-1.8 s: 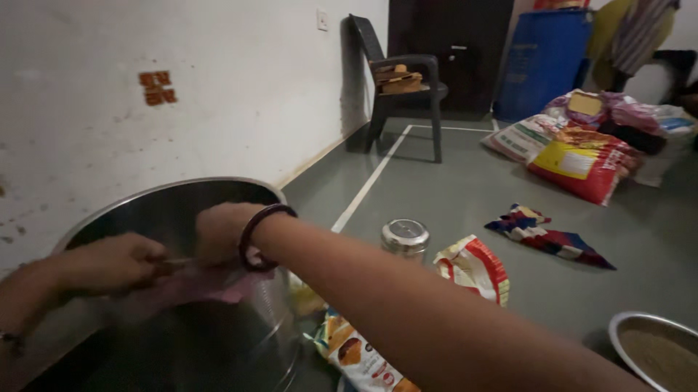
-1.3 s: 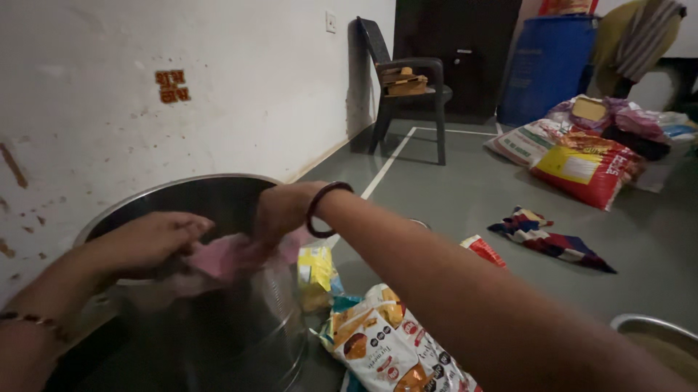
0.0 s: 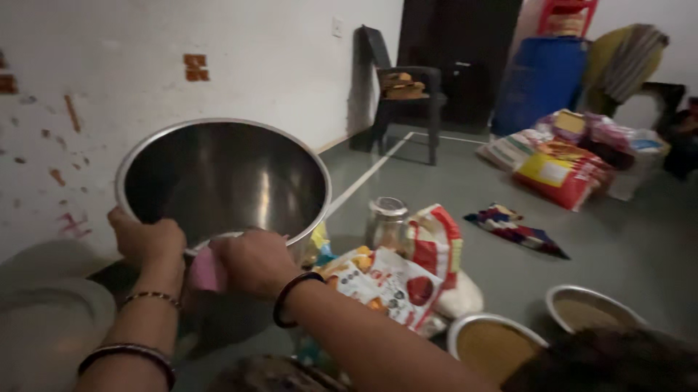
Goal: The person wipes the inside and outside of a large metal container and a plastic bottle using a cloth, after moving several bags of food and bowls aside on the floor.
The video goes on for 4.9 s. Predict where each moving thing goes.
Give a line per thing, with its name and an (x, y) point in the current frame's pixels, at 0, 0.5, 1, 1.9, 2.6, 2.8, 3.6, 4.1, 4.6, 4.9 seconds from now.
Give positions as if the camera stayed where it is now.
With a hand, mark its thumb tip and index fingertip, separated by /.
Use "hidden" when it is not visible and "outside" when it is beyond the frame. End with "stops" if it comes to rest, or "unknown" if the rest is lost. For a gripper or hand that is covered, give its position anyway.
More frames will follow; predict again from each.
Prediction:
large steel container: (224, 218) (249, 229) (222, 228) (222, 223) (276, 223) (284, 221) (277, 222) (276, 234) (289, 228) (280, 225)
pink cloth: (207, 269) (252, 309) (287, 292) (270, 287) (237, 309) (238, 306) (264, 326) (285, 318) (252, 290) (320, 299)
left hand: (160, 229)/(126, 208) (178, 248)/(147, 217) (148, 263)/(114, 230) (202, 268)/(188, 242) (221, 256)/(201, 231) (212, 248)/(197, 226) (249, 287)/(255, 304) (244, 301)/(254, 304) (246, 295)/(260, 289) (234, 294)/(258, 294)
right hand: (227, 270)/(221, 257) (253, 315)/(252, 301) (292, 317)/(283, 290) (281, 276)/(270, 268) (248, 307)/(252, 297) (260, 307)/(255, 290) (269, 328)/(269, 317) (298, 324)/(304, 321) (252, 294)/(249, 303) (275, 336)/(285, 294)

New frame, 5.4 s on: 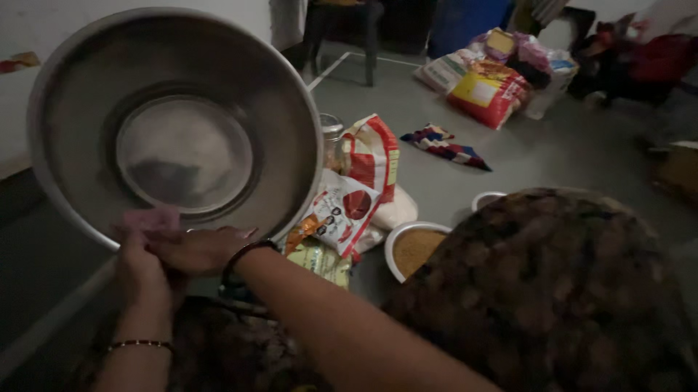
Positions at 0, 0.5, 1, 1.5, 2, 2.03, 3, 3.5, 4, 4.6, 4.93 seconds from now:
large steel container: (177, 136) (157, 147) (146, 129) (156, 137) (137, 136) (136, 136) (129, 137) (139, 135) (134, 141) (147, 152) (149, 150)
pink cloth: (155, 223) (241, 217) (160, 214) (142, 228) (184, 222) (180, 224) (242, 190) (220, 213) (156, 235) (242, 206) (244, 207)
left hand: (124, 224)/(158, 218) (108, 227)/(133, 225) (128, 209)/(147, 203) (91, 207)/(141, 206) (110, 214)/(124, 214) (113, 215)/(130, 214) (111, 235)/(141, 226) (145, 236)/(140, 230) (138, 234)/(154, 229) (113, 248)/(132, 247) (117, 246)/(143, 247)
right hand: (139, 250)/(136, 234) (243, 243)/(231, 218) (162, 254)/(158, 235) (168, 261)/(139, 235) (190, 247)/(184, 229) (183, 248)/(180, 231) (228, 199)/(235, 185) (209, 230)/(220, 211) (172, 265)/(175, 261) (199, 242)/(220, 216) (176, 245)/(205, 218)

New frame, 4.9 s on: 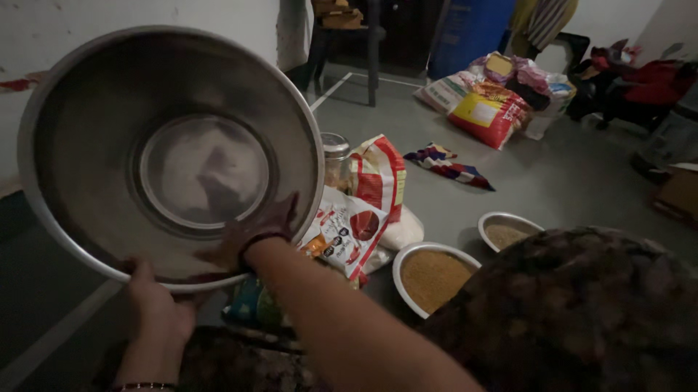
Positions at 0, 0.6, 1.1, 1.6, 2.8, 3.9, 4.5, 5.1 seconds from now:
large steel container: (172, 160) (164, 159) (169, 164) (181, 162) (220, 154) (216, 176) (215, 175) (219, 184)
pink cloth: (262, 221) (151, 251) (248, 292) (253, 268) (185, 256) (249, 291) (175, 274) (297, 238)
left hand: (135, 259)/(158, 260) (125, 259)/(157, 242) (120, 263)/(144, 257) (127, 260)/(148, 254) (179, 228)/(190, 232) (132, 234)/(163, 226) (132, 235)/(167, 224) (135, 239)/(158, 229)
right hand: (192, 259)/(222, 231) (155, 286)/(153, 272) (272, 278)/(257, 279) (247, 286)/(253, 269) (192, 280)/(200, 271) (258, 316)/(253, 283) (180, 267)/(176, 264) (258, 262)/(286, 239)

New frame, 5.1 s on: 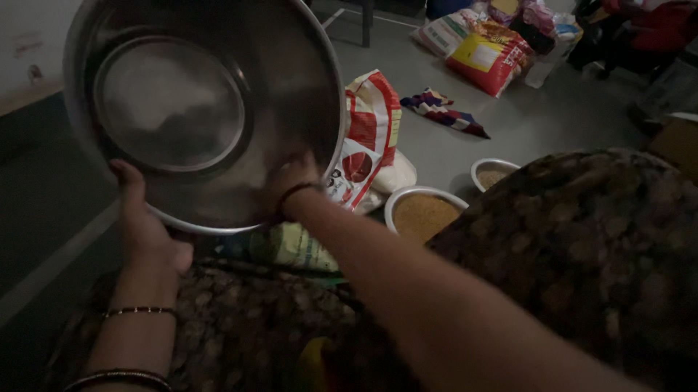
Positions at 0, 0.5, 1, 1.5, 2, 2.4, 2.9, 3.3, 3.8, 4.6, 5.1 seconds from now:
large steel container: (202, 107) (206, 96) (199, 97) (145, 65) (97, 34) (67, 35) (46, 33) (64, 50) (72, 63) (49, 45) (19, 33)
pink cloth: (289, 174) (197, 210) (232, 200) (222, 175) hidden hidden hidden hidden hidden hidden hidden
left hand: (114, 160)/(140, 157) (113, 159)/(139, 164) (100, 155)/(121, 157) (140, 110)/(64, 69) (117, 103)/(119, 94) (89, 79)/(91, 81) (119, 95)/(128, 98) (106, 77)/(103, 73) (83, 52)/(80, 65) (94, 66)/(89, 66) (96, 75)/(99, 80)
right hand: (250, 197)/(278, 175) (204, 229)/(193, 194) (254, 219)/(222, 205) (225, 172)/(200, 160) (183, 93)/(181, 96) (160, 77)/(168, 87) (187, 80)/(163, 82) (174, 52)/(169, 59) (153, 47)/(149, 46) (163, 48)/(141, 52) (155, 49)/(147, 56)

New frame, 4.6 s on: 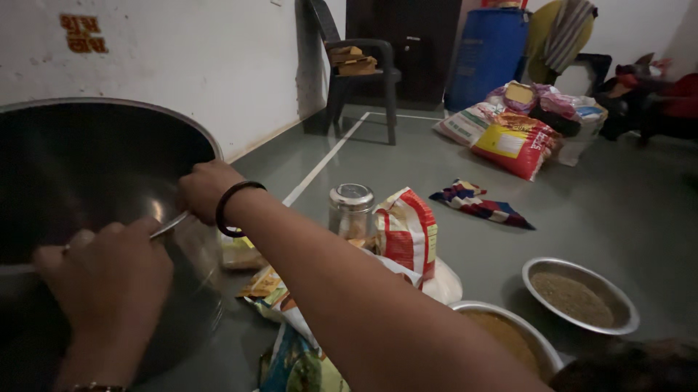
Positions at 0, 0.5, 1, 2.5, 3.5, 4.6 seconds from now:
large steel container: (107, 229) (83, 228) (94, 299) (104, 290) (81, 280) (99, 271)
pink cloth: hidden hidden hidden (258, 271) (154, 360) (84, 345)
left hand: (140, 244)/(137, 242) (139, 260)/(142, 258) (136, 253)/(149, 269) (187, 352)/(210, 308) (55, 310)/(110, 360) outside
right hand: (205, 207)/(186, 213) (197, 212)/(190, 218) (208, 224)/(201, 228) (217, 294)/(233, 258) outside/(150, 387) (128, 383)/(111, 371)

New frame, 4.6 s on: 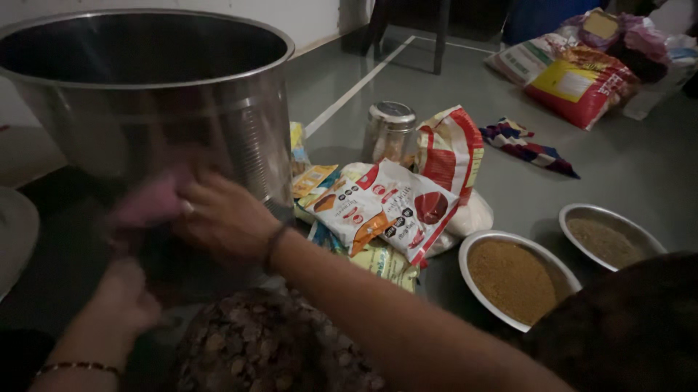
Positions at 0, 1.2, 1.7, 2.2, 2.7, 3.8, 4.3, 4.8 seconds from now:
large steel container: (158, 142) (209, 143) (295, 230) stops
pink cloth: (155, 199) (372, 209) (467, 156) (485, 169) (484, 218) (387, 287) (375, 283) (370, 267)
left hand: (126, 249)/(165, 255) (302, 198)/(308, 212) (416, 126)/(418, 145) (470, 140)/(459, 138) (477, 189)/(467, 177) (372, 255)/(375, 254) (362, 262)/(356, 254) (356, 254)/(351, 240)
right hand: (194, 237)/(179, 226) (369, 201)/(361, 185) (459, 117)/(459, 113) (475, 115)/(468, 112) (485, 169)/(483, 162) (389, 265)/(382, 250) (380, 259)/(378, 251) (373, 248)/(371, 241)

